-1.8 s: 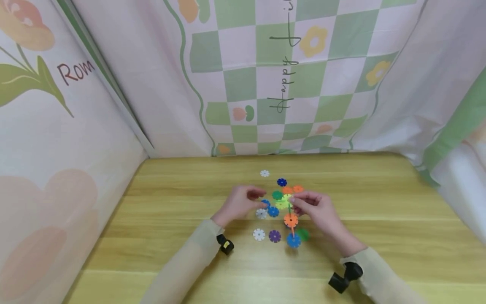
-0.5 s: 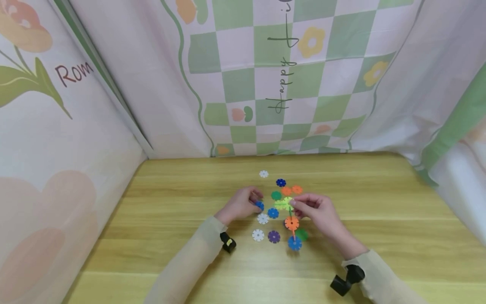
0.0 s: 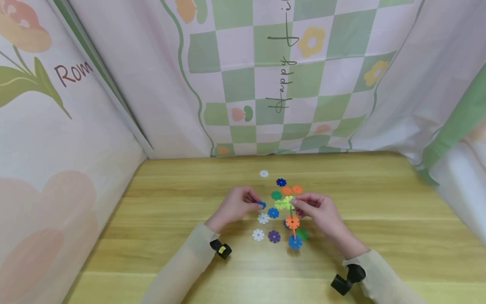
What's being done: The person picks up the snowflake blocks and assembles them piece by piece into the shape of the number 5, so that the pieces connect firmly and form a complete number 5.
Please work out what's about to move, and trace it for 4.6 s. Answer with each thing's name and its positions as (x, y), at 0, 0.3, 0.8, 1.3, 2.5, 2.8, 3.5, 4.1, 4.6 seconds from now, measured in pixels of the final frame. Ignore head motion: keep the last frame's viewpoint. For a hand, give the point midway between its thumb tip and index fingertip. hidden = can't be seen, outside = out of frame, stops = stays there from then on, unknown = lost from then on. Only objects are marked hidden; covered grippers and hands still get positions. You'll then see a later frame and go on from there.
blue snowflake block: (262, 204) (265, 207) (267, 207) (269, 206) (267, 206) (268, 204) (273, 201) stops
left hand: (271, 205) (274, 206) (276, 205) (277, 205) (277, 204) (277, 202) (274, 215) stops

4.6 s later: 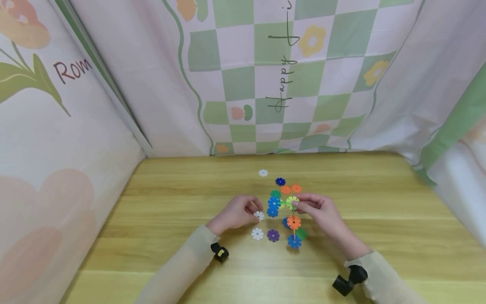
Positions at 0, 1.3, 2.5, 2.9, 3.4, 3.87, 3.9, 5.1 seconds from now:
multicolored snowflake block assembly: (294, 221) (293, 223) (292, 212) (293, 213) (294, 214) (296, 212) (296, 212) (301, 212)
blue snowflake block: (274, 203) (273, 207) (275, 210) (276, 212) (276, 214) (278, 212) (280, 212) (283, 211)
white snowflake block: (259, 215) (261, 207) (265, 209) (266, 211) (268, 214) (270, 211) stops
left hand: (271, 216) (272, 209) (276, 210) (275, 213) (277, 216) (273, 212) (272, 212) (269, 234)
right hand: (304, 201) (299, 201) (286, 210) (285, 214) (286, 217) (288, 214) (289, 214) (292, 213)

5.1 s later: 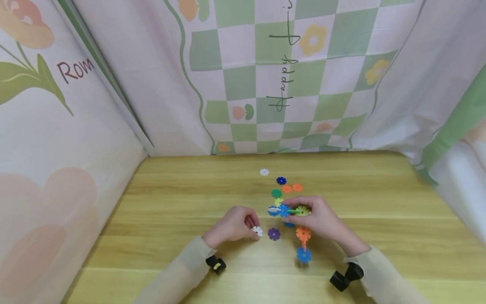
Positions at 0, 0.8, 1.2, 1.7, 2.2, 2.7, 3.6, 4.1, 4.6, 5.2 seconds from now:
multicolored snowflake block assembly: (301, 211) (302, 211) (301, 212) (300, 212) (297, 213) (298, 211) (278, 190) (264, 183) (252, 184) (242, 183)
blue snowflake block: (284, 210) (284, 211) (283, 212) (283, 212) (280, 213) (280, 212) (268, 203) (260, 198) (251, 200) (242, 198)
white snowflake block: (274, 210) (274, 210) (274, 212) (273, 211) (272, 211) (272, 214) (265, 211) (258, 207) (251, 209) (242, 207)
white snowflake block: (257, 231) (261, 212) (261, 212) (262, 211) (262, 211) (262, 215) (261, 219) (257, 215) (251, 218) (242, 216)
left hand: (270, 233) (272, 210) (271, 209) (272, 208) (272, 209) (273, 213) (270, 218) (266, 215) (259, 216) (251, 215)
right hand: (293, 212) (294, 213) (292, 214) (292, 214) (289, 214) (290, 213) (305, 204) (300, 187) (287, 179) (281, 168)

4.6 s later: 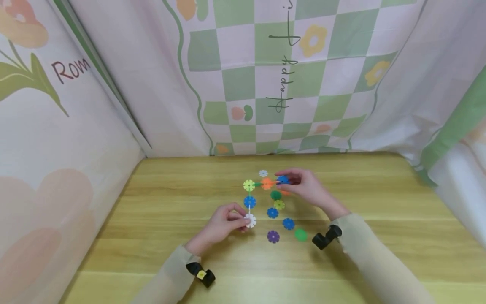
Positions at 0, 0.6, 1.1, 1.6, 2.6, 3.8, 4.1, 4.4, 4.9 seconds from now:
multicolored snowflake block assembly: (251, 186) (241, 185) (240, 184) (241, 184) (241, 181) (243, 182) (242, 182) stops
blue snowflake block: (250, 202) (241, 200) (239, 200) (240, 199) stops
white snowflake block: (250, 211) (240, 209) (240, 208) (241, 208) (241, 204) stops
white snowflake block: (250, 220) (241, 218) (241, 218) (241, 217) (242, 215) (244, 214) stops
white snowflake block: (263, 173) (263, 173) (264, 173) (268, 174) (277, 172) (254, 213) (252, 211) stops
left hand: (258, 219) (250, 218) (249, 217) (250, 216) (250, 213) (253, 213) (252, 213) (251, 212) (255, 205)
right hand: (287, 181) (280, 169) (274, 173) (281, 173) (288, 174) (265, 214) stops

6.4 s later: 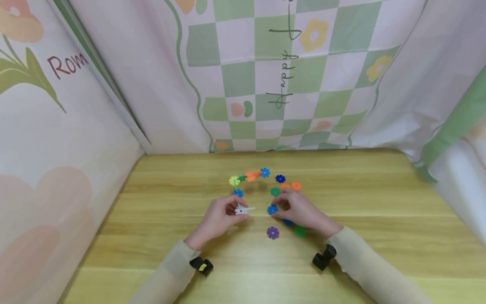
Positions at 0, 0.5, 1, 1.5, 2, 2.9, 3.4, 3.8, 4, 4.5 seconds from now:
blue snowflake block: (273, 209) (272, 207) (271, 202) (264, 205) stops
right hand: (281, 211) (281, 209) (281, 202) (274, 204) stops

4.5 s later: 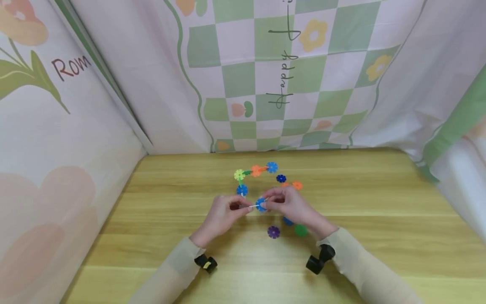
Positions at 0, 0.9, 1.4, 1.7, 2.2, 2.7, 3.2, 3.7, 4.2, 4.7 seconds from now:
multicolored snowflake block assembly: (240, 176) (235, 180) (245, 213) (231, 189) (227, 194) (229, 194) (222, 203) stops
blue snowflake block: (242, 190) (241, 190) (244, 213) hidden hidden hidden hidden hidden hidden hidden
white snowflake block: hidden (246, 200) (251, 214) (250, 214) (249, 214) (250, 219) stops
white snowflake block: hidden (250, 206) (258, 217) (255, 217) (256, 217) (258, 220) (256, 223) stops
blue snowflake block: (288, 221) (288, 221) (288, 221) (288, 221) (288, 221) (288, 221) (286, 219) (274, 203) stops
left hand: (263, 208) (261, 202) (266, 197) (268, 201) (267, 201) (269, 205) stops
right hand: (272, 203) (278, 198) (275, 199) (273, 199) (285, 197) (299, 218) (296, 218) (286, 204) stops

